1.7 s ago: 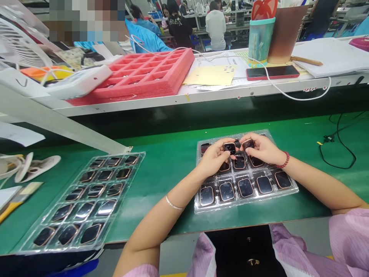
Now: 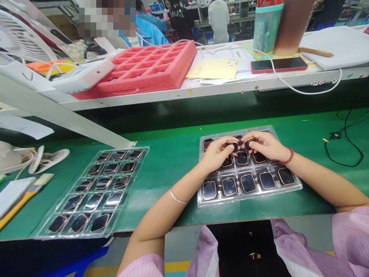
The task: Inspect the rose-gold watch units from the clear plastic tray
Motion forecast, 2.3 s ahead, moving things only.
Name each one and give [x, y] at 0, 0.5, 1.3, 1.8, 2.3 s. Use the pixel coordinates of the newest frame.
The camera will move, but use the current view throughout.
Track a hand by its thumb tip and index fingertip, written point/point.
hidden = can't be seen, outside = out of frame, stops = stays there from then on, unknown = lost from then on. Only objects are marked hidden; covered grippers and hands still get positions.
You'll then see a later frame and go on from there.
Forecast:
rose-gold watch unit: [232, 146] [232, 144] [238, 195] [238, 152] [236, 201]
rose-gold watch unit: [250, 143] [252, 141] [255, 143] [294, 180] [265, 141]
left hand: [238, 148]/[240, 143] [235, 151]/[238, 137] [217, 228]/[254, 179] [229, 162]/[245, 141] [211, 251]/[262, 190]
right hand: [247, 146]/[242, 143] [250, 149]/[244, 141] [260, 139]/[246, 134] [321, 199]/[268, 174] [271, 132]/[256, 134]

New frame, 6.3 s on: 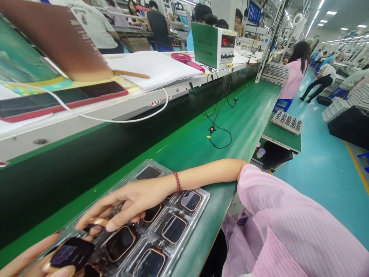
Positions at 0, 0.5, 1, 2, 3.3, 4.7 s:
rose-gold watch unit: hidden hidden [59, 252] [130, 191] hidden hidden
rose-gold watch unit: [96, 225] [95, 225] [97, 220] [151, 171] hidden hidden
rose-gold watch unit: hidden hidden hidden hidden [69, 253] [66, 239]
rose-gold watch unit: [90, 272] [90, 272] [90, 272] hidden [84, 237] [91, 224]
right hand: [98, 243]/[80, 232] [91, 235]/[75, 229] [107, 226]/[74, 227] [145, 169]/[148, 170] [73, 245]/[65, 237] [86, 227]/[67, 232]

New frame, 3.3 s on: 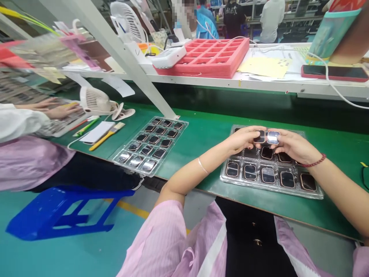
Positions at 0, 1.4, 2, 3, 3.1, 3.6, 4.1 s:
rose-gold watch unit: [259, 137] [258, 130] [258, 136] [253, 129] [253, 130] [260, 141] [259, 141]
rose-gold watch unit: [273, 138] [278, 136] [278, 139] [278, 142] stops
left hand: [263, 134]/[267, 130] [252, 122]/[264, 126] [261, 138]/[264, 132] [249, 121]/[260, 124] [250, 121]/[260, 124] [265, 142]/[266, 138] [265, 141]/[265, 137]
right hand: [273, 137]/[269, 131] [278, 136]/[271, 131] [274, 142]/[269, 134] [272, 143]/[270, 139] stops

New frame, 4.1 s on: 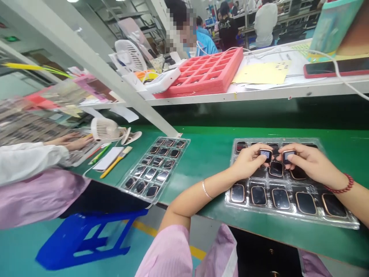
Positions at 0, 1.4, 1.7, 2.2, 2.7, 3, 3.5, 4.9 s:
rose-gold watch unit: [265, 156] [264, 153] [261, 150] [263, 152] stops
left hand: [272, 157]/[272, 151] [268, 155]/[269, 148] [267, 157]/[267, 145] [268, 149]/[269, 143] [267, 158]/[269, 142] [270, 154]/[271, 149] [270, 155]/[271, 151] [268, 159]/[270, 145]

